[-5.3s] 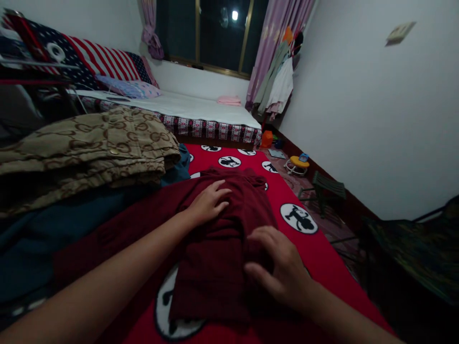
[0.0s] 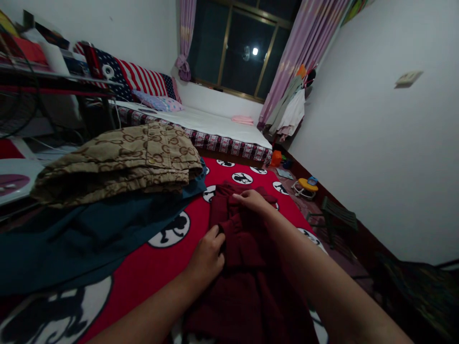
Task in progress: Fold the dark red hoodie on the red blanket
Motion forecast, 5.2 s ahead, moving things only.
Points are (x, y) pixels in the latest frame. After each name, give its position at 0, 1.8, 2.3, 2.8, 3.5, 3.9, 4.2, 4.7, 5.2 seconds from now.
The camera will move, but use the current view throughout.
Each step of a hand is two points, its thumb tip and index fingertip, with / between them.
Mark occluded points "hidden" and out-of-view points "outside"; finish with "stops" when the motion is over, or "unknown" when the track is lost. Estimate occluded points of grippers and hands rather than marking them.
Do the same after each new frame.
dark red hoodie: (242, 256) (255, 260) (242, 259) (243, 256) (252, 262) (253, 261) (248, 261) (239, 256) (241, 250)
left hand: (216, 251)/(227, 250) (241, 234)/(245, 232) (169, 179)/(176, 163) (205, 134)/(216, 132) (256, 240)/(254, 220) (263, 239)/(258, 218) (250, 231)/(251, 225) (221, 210)/(215, 198) (225, 204)/(226, 195)
right hand: (233, 198)/(241, 204) (287, 219)/(280, 211) (229, 206)/(220, 199) (274, 200)/(251, 197) (289, 224)/(289, 221) unknown

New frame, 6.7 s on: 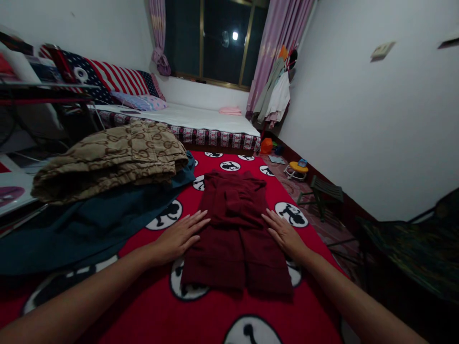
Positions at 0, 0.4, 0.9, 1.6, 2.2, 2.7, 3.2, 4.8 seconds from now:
dark red hoodie: (237, 230) (236, 228) (236, 233) (234, 197) (241, 198) (236, 198) (233, 198) (239, 193)
left hand: (199, 237)/(211, 223) (183, 258)/(207, 251) (191, 254)/(201, 258) (213, 181)/(209, 181) (229, 186)/(233, 179) (225, 199)/(221, 188) (205, 213)/(207, 195) (208, 150)/(206, 157)
right hand: (268, 229)/(261, 216) (284, 252)/(269, 238) (272, 250)/(263, 247) (260, 194)/(260, 194) (259, 182)/(256, 170) (252, 198)/(252, 190) (252, 220)/(255, 199) (273, 173)/(273, 174)

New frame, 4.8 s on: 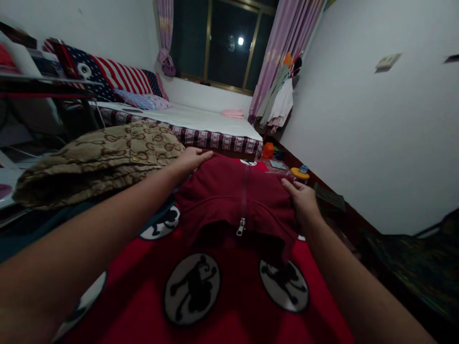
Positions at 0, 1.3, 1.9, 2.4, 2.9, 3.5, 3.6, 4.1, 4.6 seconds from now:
dark red hoodie: (242, 201) (231, 218) (254, 163) (252, 172) stops
left hand: (212, 154)/(209, 161) (205, 219)/(205, 204) (236, 154)/(237, 147) (231, 190)/(227, 182) (224, 222)/(217, 207) (213, 242)/(211, 226) (211, 241)/(210, 227) stops
right hand: (280, 182)/(279, 183) (253, 230)/(265, 212) (275, 156)/(274, 147) (267, 190)/(274, 187) (274, 220)/(281, 212) (281, 231)/(277, 226) stops

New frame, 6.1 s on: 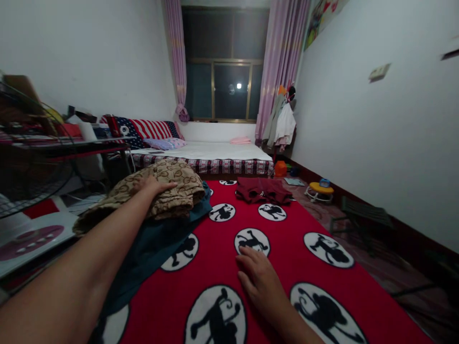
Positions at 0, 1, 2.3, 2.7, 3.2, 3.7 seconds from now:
beige patterned jacket: (154, 191) (154, 193) (216, 275) (225, 272) (216, 281) (218, 281)
left hand: (178, 183)/(152, 179) (171, 185)/(153, 183) outside (207, 302)/(211, 246) (237, 329)/(256, 298) outside/(246, 332)

